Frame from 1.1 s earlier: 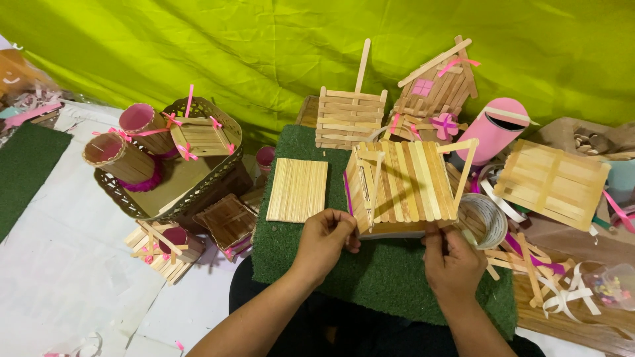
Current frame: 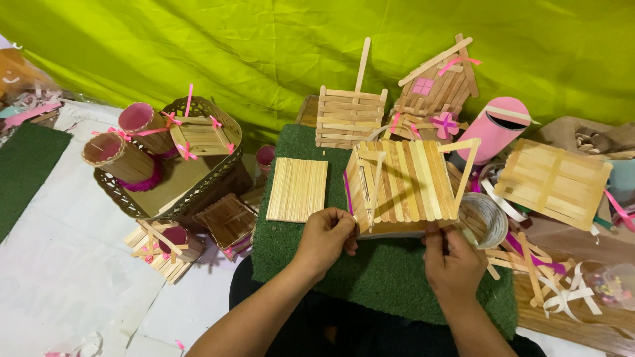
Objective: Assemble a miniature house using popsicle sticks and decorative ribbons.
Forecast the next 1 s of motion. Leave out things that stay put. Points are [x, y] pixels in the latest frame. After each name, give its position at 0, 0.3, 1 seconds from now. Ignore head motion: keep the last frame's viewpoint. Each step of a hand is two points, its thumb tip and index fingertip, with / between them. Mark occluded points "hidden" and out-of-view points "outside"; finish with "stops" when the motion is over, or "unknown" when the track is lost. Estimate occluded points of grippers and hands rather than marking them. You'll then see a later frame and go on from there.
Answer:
left hand: [352, 220]/[355, 230] [351, 222]/[353, 229] [355, 227]/[358, 213]

